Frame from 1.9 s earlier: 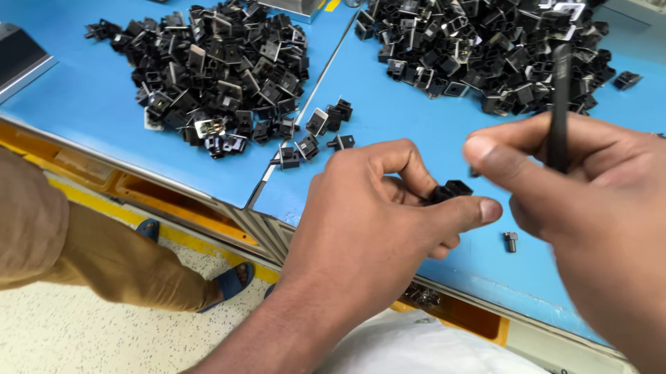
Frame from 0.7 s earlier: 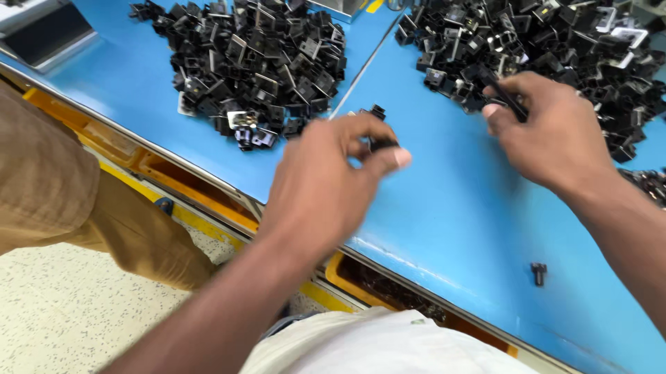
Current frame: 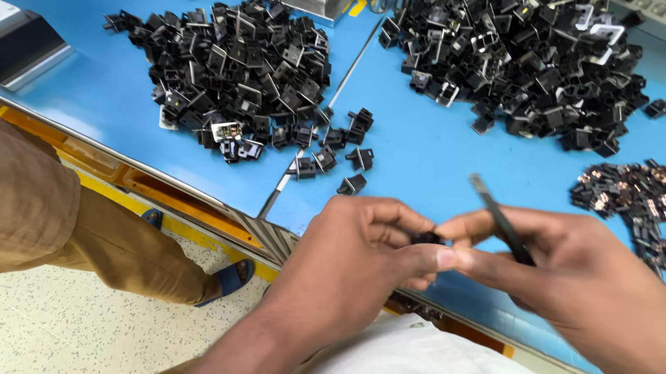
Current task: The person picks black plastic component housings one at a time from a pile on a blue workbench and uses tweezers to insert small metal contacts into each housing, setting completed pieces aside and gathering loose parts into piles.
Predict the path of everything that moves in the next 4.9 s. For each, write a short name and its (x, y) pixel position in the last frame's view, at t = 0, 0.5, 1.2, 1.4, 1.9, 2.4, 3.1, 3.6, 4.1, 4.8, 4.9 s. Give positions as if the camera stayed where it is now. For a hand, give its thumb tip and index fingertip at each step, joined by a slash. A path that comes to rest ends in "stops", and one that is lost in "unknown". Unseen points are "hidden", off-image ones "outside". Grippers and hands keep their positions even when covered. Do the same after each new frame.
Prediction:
black tweezers: (502, 221) (595, 247) (605, 163) (634, 169) (559, 135) (517, 207) outside outside outside outside outside
black plastic housing: (427, 239) (473, 252) (492, 210) (512, 234) (401, 175) (383, 149) stops
black plastic housing: (483, 124) (483, 124) (483, 124) (483, 124) (483, 124) (485, 225) (543, 266) (579, 290) (564, 289) (566, 279) (557, 277)
small black contact insert: hidden hidden (483, 200) (503, 220) hidden hidden hidden hidden hidden hidden hidden
small black contact insert: hidden hidden hidden hidden hidden hidden (655, 317) (620, 264) hidden hidden hidden
left hand: (449, 261)/(438, 252) (497, 278)/(482, 267) (518, 237)/(493, 220) (540, 260)/(517, 242) (440, 193)/(429, 174) (499, 230)/(476, 221) (542, 277)/(526, 272) (577, 297)/(558, 283) (571, 291)/(567, 286) (554, 290)/(545, 288) (540, 289)/(535, 289)
right hand: (479, 259)/(486, 250) (543, 267)/(550, 262) (613, 158)/(585, 152) (614, 165)/(606, 155) (540, 152)/(536, 140) (496, 242)/(496, 230) outside (632, 259)/(627, 249) (583, 263)/(560, 260) (633, 198)/(641, 191) (585, 210)/(603, 197)

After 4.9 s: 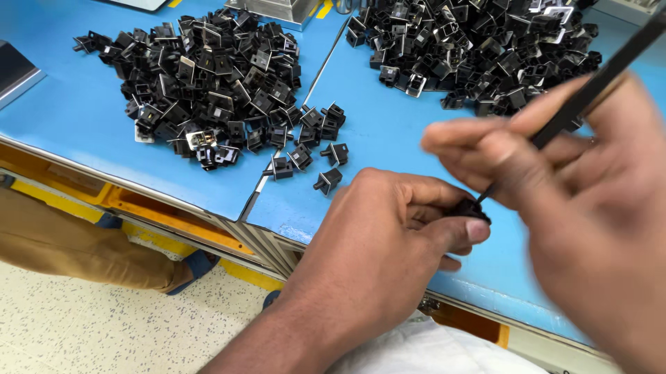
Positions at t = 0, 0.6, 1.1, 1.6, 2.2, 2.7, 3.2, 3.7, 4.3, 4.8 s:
black tweezers: (572, 106) (572, 107) (556, 234) (591, 190) (608, 186) (566, 151) (483, 141) (468, 94) (542, 102) (582, 149)
black plastic housing: (470, 211) (283, 98) hidden hidden hidden hidden hidden hidden hidden hidden
black plastic housing: hidden (550, 118) (456, 227) (452, 207) (436, 202) (440, 212) (415, 207) (394, 177) (399, 184) hidden
black plastic housing: hidden hidden (425, 85) (425, 85) (425, 85) (425, 85) (425, 85) (425, 85) (425, 85) (449, 84)
small black contact insert: hidden hidden hidden hidden (540, 194) (474, 194) (446, 183) (410, 169) hidden hidden
small black contact insert: hidden hidden hidden hidden hidden hidden hidden hidden (498, 165) (520, 170)
left hand: (465, 233)/(466, 237) (321, 121)/(302, 90) (475, 240)/(474, 220) (462, 213)/(460, 218) (450, 205)/(448, 226) (457, 237)/(442, 226) (441, 221)/(433, 209) (420, 193)/(412, 179) (402, 198)/(396, 187) (433, 111)/(423, 82)
right hand: (477, 117)/(495, 100) (543, 132)/(554, 114) (566, 240)/(544, 220) (602, 208)/(611, 203) (587, 218)/(589, 204) (508, 208)/(512, 194) (447, 187)/(453, 182) (474, 76)/(474, 57) (526, 104)/(529, 87) (523, 177)/(527, 178)

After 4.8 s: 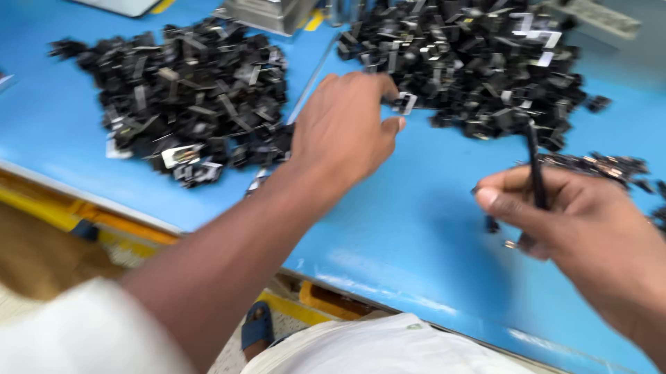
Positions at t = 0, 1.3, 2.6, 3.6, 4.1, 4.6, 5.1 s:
black tweezers: (537, 171) (533, 143) (520, 83) (522, 178) (521, 180) (481, 206) (484, 119)
black plastic housing: (404, 102) (465, 243) (431, 190) hidden hidden hidden hidden
black plastic housing: hidden hidden hidden (390, 213) (389, 207) (379, 216) (407, 228)
small black contact insert: hidden hidden hidden (489, 208) (470, 213) (450, 218) (431, 223)
left hand: (393, 128)/(383, 98) (474, 266)/(465, 249) (447, 221)/(439, 224) (414, 216)/(415, 232) (409, 214)/(410, 222) (411, 229)/(419, 229) (415, 260)/(407, 253)
right hand: (480, 198)/(486, 199) (483, 211)/(480, 202) (432, 106)/(441, 89) (496, 213)/(484, 187) (489, 199)/(493, 186) (423, 197)/(412, 193) (469, 121)/(456, 116)

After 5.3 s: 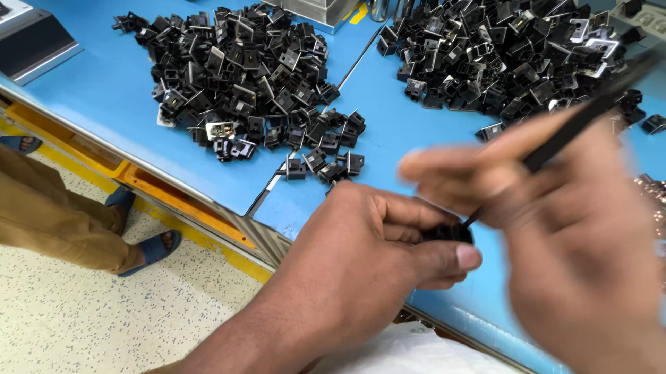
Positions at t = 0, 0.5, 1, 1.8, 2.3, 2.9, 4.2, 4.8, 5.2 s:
black tweezers: (562, 137) (494, 116) (589, 229) (535, 156) (580, 140) (597, 85) (627, 218) (573, 205) (595, 235)
black plastic housing: (450, 234) (329, 126) hidden hidden hidden hidden hidden hidden hidden
black plastic housing: (490, 133) (499, 127) (437, 226) (450, 238) (461, 235) (430, 190) (406, 147) stops
black plastic housing: hidden hidden hidden hidden hidden hidden (435, 227) (459, 252) (442, 266)
small black contact insert: (527, 238) (527, 238) (521, 232) (464, 239) hidden hidden hidden hidden hidden
small black contact insert: hidden hidden hidden hidden hidden hidden hidden (506, 223) (503, 238)
small copper contact: (544, 257) (544, 257) (544, 257) (544, 257) (544, 257) (544, 257) (544, 257) (545, 241) (546, 231)
left hand: (476, 250)/(475, 243) (337, 142)/(342, 111) (457, 253)/(445, 249) (463, 264)/(451, 243) (466, 266)/(453, 257) (434, 211)/(439, 206) (466, 233)/(463, 229) (478, 219)/(490, 237) (487, 227)/(494, 253)
right hand: (487, 147)/(476, 136) (492, 143)/(501, 123) (528, 250)/(539, 240) (507, 198)/(499, 181) (517, 145)/(525, 130) (554, 88)/(553, 78) (574, 234)/(590, 243) (546, 228)/(523, 227) (553, 258)/(552, 240)

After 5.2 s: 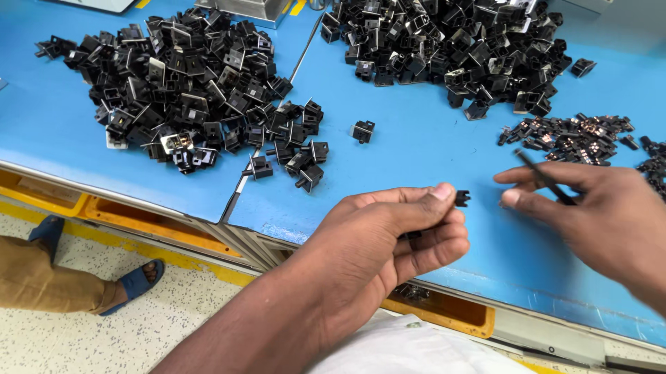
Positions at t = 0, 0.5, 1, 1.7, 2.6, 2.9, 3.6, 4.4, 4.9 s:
black tweezers: (546, 180) (568, 136) (468, 134) hidden (525, 105) (506, 150) (486, 134) (509, 129) (522, 115)
black plastic housing: (412, 235) (422, 218) (366, 218) hidden (451, 209) (443, 221) (446, 224) (372, 171) (372, 171)
black plastic housing: hidden hidden hidden hidden hidden hidden hidden (413, 214) (417, 233)
small black contact insert: (461, 197) (468, 172) hidden hidden (443, 165) (437, 196) hidden hidden hidden
left hand: (445, 190)/(457, 213) (441, 160)/(464, 189) (391, 167)/(417, 185) (319, 186)/(330, 212) (491, 207)/(459, 222) (476, 216)/(450, 218) (468, 213)/(459, 208) (435, 197)/(433, 213) (439, 220)/(428, 234)
right hand: (514, 208)/(512, 192) (514, 158)/(495, 164) (437, 172)/(432, 165) (368, 123)/(370, 126) (457, 150)/(463, 148) (471, 165)/(459, 171) (453, 170)/(440, 171) (476, 188)/(466, 162) (482, 144)/(484, 127)

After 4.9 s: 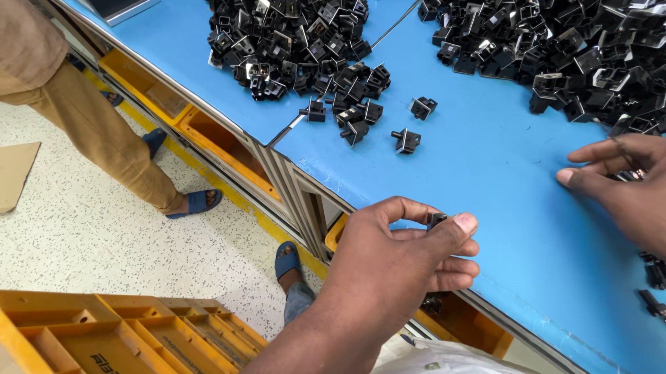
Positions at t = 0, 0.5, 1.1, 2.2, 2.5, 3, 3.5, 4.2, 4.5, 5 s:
black tweezers: (628, 156) outside (638, 148) (561, 152) (557, 94) (551, 163) (643, 148) (567, 183) (622, 138) (552, 134)
black plastic housing: (438, 221) (489, 206) (514, 201) (490, 217) (417, 161) (412, 142) stops
black plastic housing: hidden hidden hidden hidden (543, 90) (479, 198) (470, 217) (486, 199) (487, 205) (490, 232)
small black contact insert: hidden (540, 179) (516, 196) hidden hidden hidden hidden hidden hidden hidden
left hand: (467, 218)/(453, 233) (523, 227)/(493, 219) (555, 219)/(526, 199) (506, 227)/(509, 238) (437, 176)/(421, 151) (509, 207)/(487, 204) (505, 223)/(481, 229) (508, 212)/(488, 231) (518, 227)/(491, 224) (507, 230)/(496, 245)
right hand: (563, 176)/(573, 159) (562, 155)/(556, 170) (657, 103)/(643, 104) (500, 141)/(505, 134) (537, 118)/(572, 98) (548, 178)/(539, 195) (606, 164)/(603, 147) (518, 188)/(519, 177) (609, 111)/(571, 118) (499, 149)/(478, 150)

